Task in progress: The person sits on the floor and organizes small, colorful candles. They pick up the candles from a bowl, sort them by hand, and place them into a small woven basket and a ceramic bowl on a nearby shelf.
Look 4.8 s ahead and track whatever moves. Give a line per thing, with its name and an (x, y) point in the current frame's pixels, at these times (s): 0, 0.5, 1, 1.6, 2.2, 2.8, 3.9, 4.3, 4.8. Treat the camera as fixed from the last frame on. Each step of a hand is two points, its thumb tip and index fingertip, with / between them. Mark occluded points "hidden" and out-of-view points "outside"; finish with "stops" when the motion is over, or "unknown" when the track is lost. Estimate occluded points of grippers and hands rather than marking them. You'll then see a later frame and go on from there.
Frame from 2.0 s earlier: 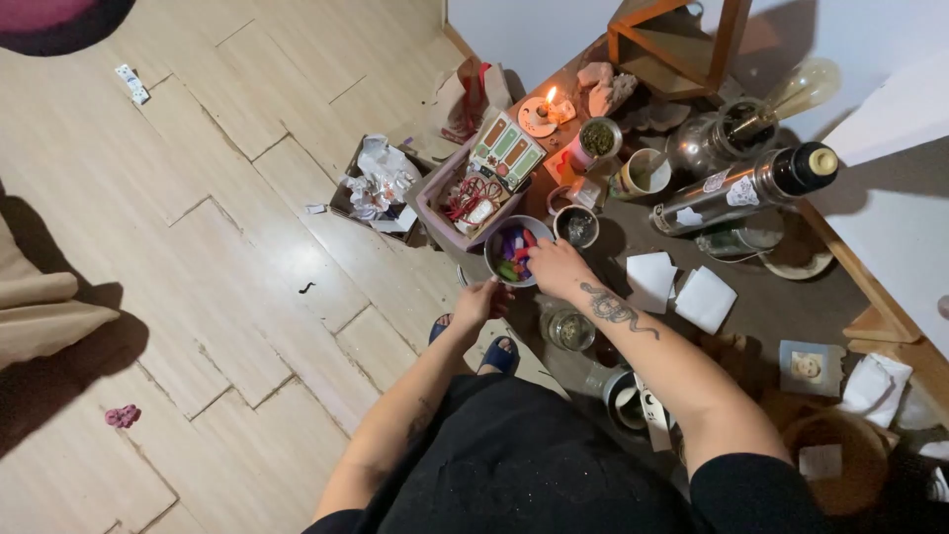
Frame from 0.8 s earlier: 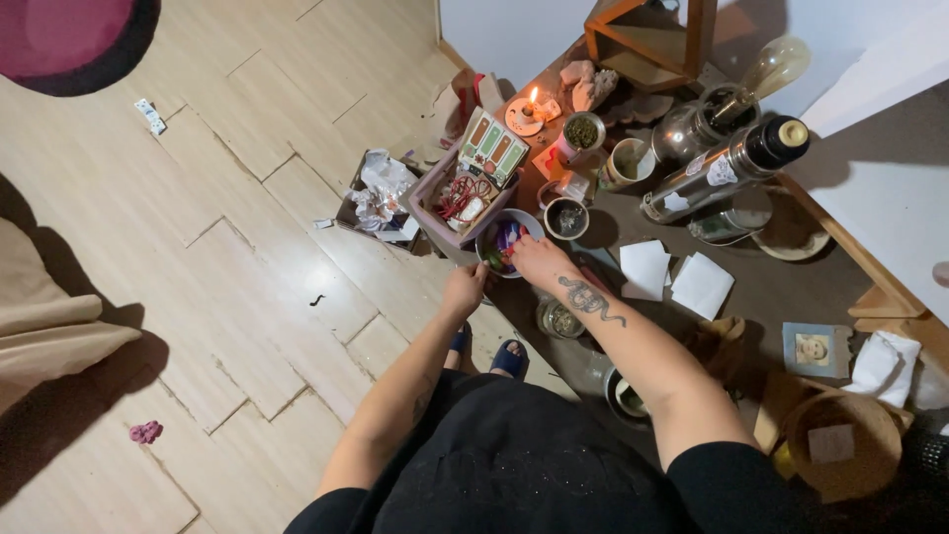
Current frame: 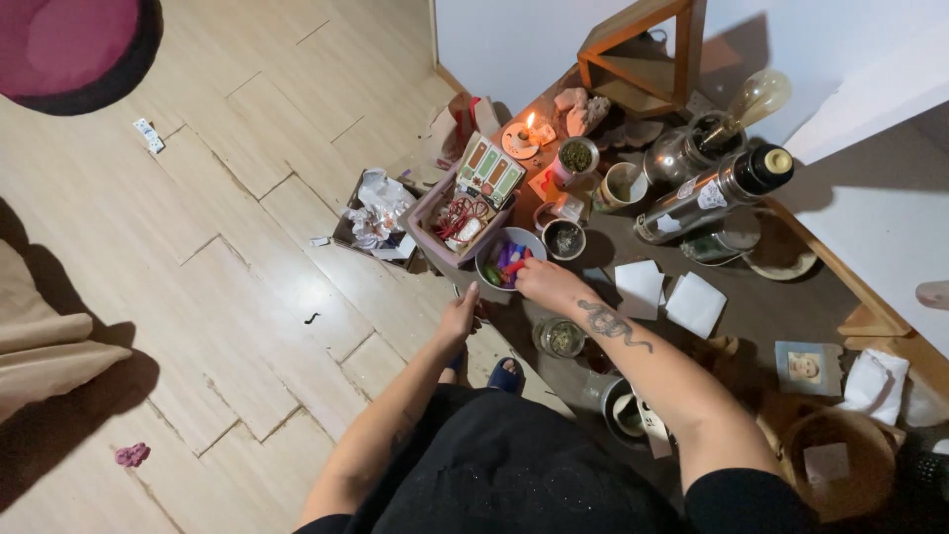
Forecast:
bunch of small colorful candles: (507, 263) (507, 263) (495, 259) (488, 265) (504, 261) stops
left hand: (477, 283)/(485, 311) (470, 258)/(497, 269) (457, 268)/(482, 290) (462, 271)/(482, 290) (459, 271)/(484, 279) (469, 270)/(485, 291) (457, 279)/(482, 287) stops
right hand: (529, 271)/(534, 280) (519, 328)/(526, 308) (506, 281)/(503, 264) (501, 292)/(496, 267) (573, 232)/(573, 207) (523, 273)/(524, 281) (532, 313)/(541, 288) (513, 269)/(497, 261) (494, 308)/(501, 304)

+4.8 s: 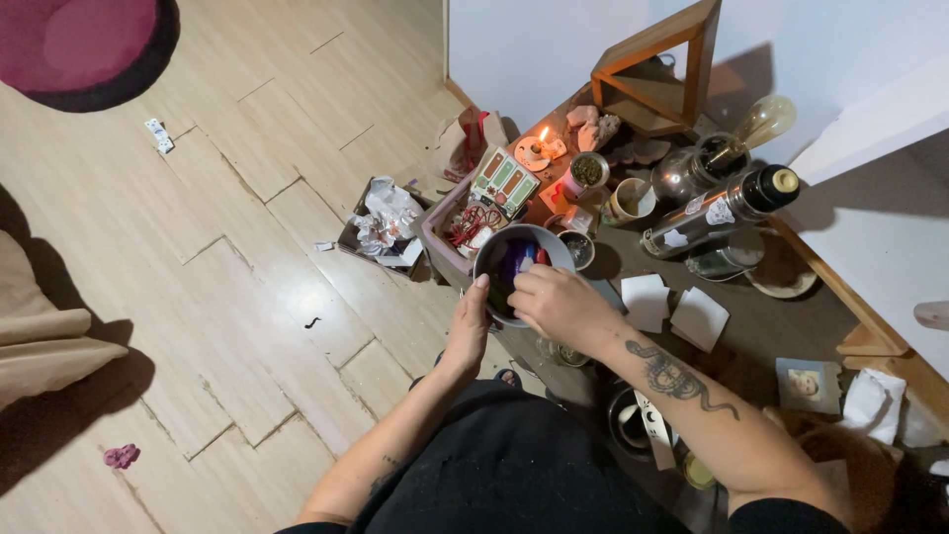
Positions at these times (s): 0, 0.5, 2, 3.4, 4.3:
gray bowl: (523, 274) (526, 283) (136, 283) (495, 288) (533, 290)
bunch of small colorful candles: (519, 268) (526, 284) (122, 268) (500, 295) (544, 292)
left hand: (481, 283)/(502, 294) (485, 290)/(506, 297) (61, 283)/(104, 277) (479, 320)/(520, 267) (526, 304)/(542, 275)
right hand: (514, 310)/(521, 306) (591, 274)/(583, 263) (368, 227)/(353, 240) (523, 272)/(525, 259) (560, 271)/(557, 266)

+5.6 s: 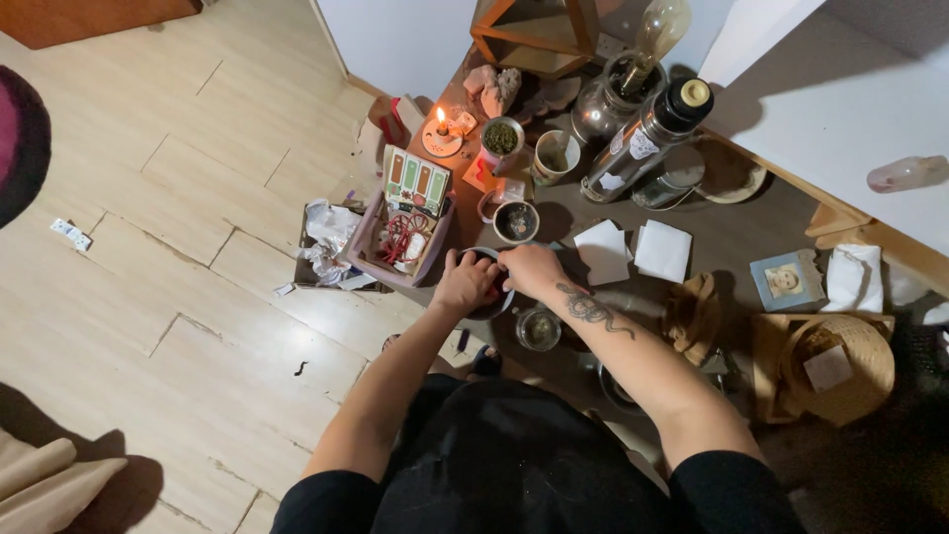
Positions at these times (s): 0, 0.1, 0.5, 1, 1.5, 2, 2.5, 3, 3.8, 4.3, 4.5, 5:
bunch of small colorful candles: (491, 289) (492, 290) (487, 283) (487, 286) (475, 266) (425, 310) (435, 348) (443, 316) (439, 343) (443, 339) (438, 327) (422, 338)
left hand: (495, 298)/(490, 272) (497, 293)/(489, 276) (489, 295)/(486, 278) (488, 288)/(486, 279) (486, 250)/(482, 238) (432, 285)/(441, 280) (433, 320)/(447, 319) (418, 301)/(445, 294) (435, 316)/(442, 313) (443, 318)/(449, 309) (434, 303)/(445, 296) (418, 314)/(427, 308)
right hand: (506, 286)/(507, 270) (507, 286)/(509, 274) (506, 283)/(503, 272) (505, 282)/(510, 279) (510, 268)/(508, 263) (483, 297)/(471, 287) (479, 309)/(459, 306) (449, 318)/(436, 291) (467, 303)/(472, 286) (474, 289)/(475, 277) (467, 288)/(465, 277) (475, 273)/(469, 277)

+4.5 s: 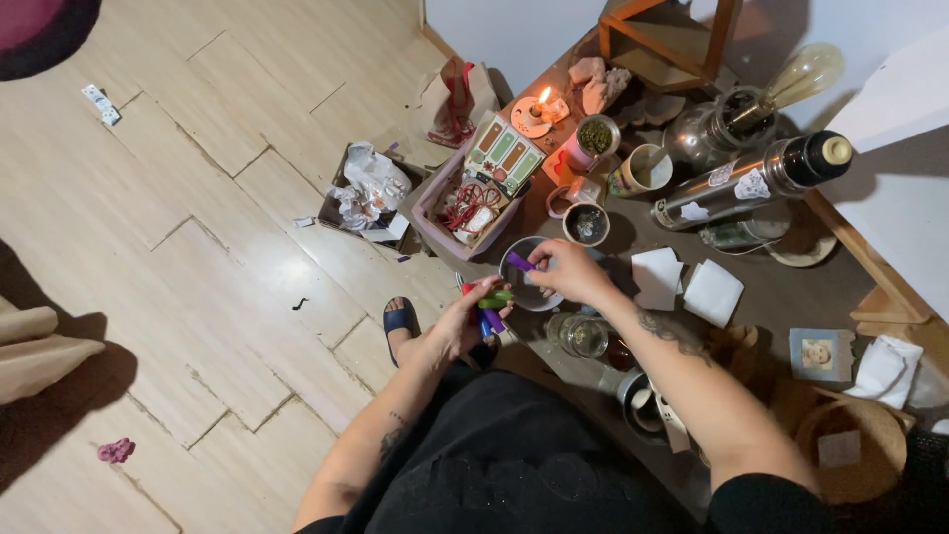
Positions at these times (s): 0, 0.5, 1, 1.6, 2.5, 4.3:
bunch of small colorful candles: (488, 304) (475, 312) (410, 340) (314, 358) (273, 318) (281, 386)
left hand: (492, 280)/(501, 276) (481, 287)/(486, 283) (400, 316)/(413, 313) (314, 331)/(337, 330) (275, 307)/(284, 305) (296, 373)/(313, 365)
right hand: (533, 274)/(532, 263) (544, 262)/(536, 264) (507, 270)/(523, 268) (313, 360)/(319, 346) (351, 308)/(354, 306) (347, 356)/(343, 349)

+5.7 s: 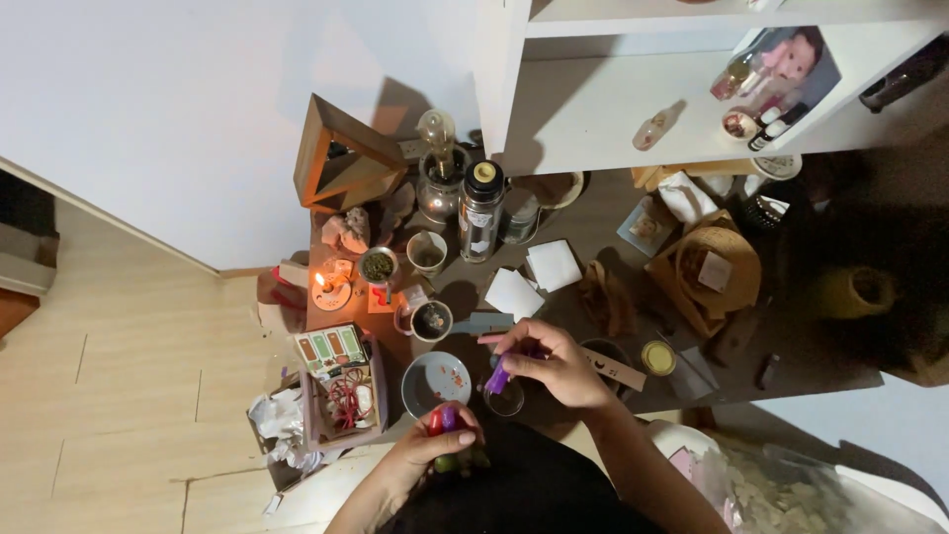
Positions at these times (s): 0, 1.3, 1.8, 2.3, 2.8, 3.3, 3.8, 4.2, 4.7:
bunch of small colorful candles: (448, 438) (477, 432) (598, 438) (602, 441) (555, 448) (534, 462) (545, 465) (553, 457) (543, 465)
short purple candle: (498, 378) (566, 360) (660, 383) (669, 362) (685, 271) (682, 239) (679, 208) (677, 184) hidden
small green ceramic bowl: hidden outside outside outside outside outside outside (606, 134) (606, 147)
left hand: (473, 438)/(472, 430) (494, 433)/(495, 428) (611, 425)/(614, 424) (621, 432)/(618, 426) (572, 439)/(570, 424) (544, 455)/(545, 438) (560, 455)/(561, 446) (569, 443)/(569, 431) (556, 452)/(554, 438)
right hand: (504, 364)/(503, 355) (522, 367)/(523, 365) (631, 412)/(619, 404) (637, 388)/(624, 375) (647, 259)/(635, 259) (605, 5)/outside outside (647, 156)/(646, 151) (626, 170)/(618, 172)

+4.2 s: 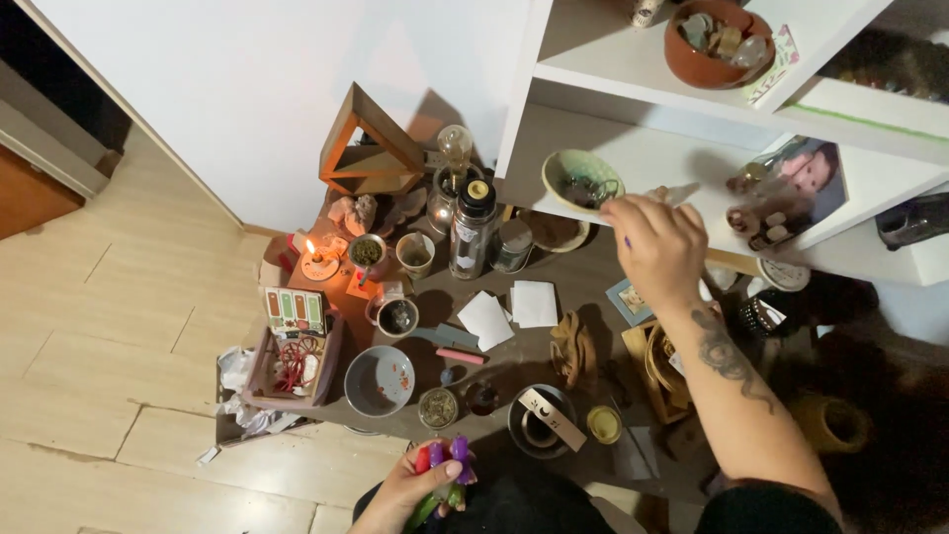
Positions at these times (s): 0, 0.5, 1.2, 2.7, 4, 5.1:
short purple candle: (627, 242) hidden hidden (670, 85) hidden hidden
small green ceramic bowl: (581, 181) (597, 201) (610, 184) (610, 184) (606, 185) (700, 235)
terracotta bowl of stones: (718, 46) (718, 46) (718, 46) (614, 34) (604, 29) (604, 29)
left hand: (459, 462)/(468, 454) (445, 468)/(454, 457) (447, 473)/(458, 460) (450, 477)/(459, 464) (452, 483)/(460, 469) (467, 477)/(477, 468)
right hand: (607, 209)/(605, 203) (609, 227)/(601, 227) (693, 157)/(695, 143) (624, 71)/(648, 60) (606, 217)/(605, 209) (699, 269)/(698, 260)

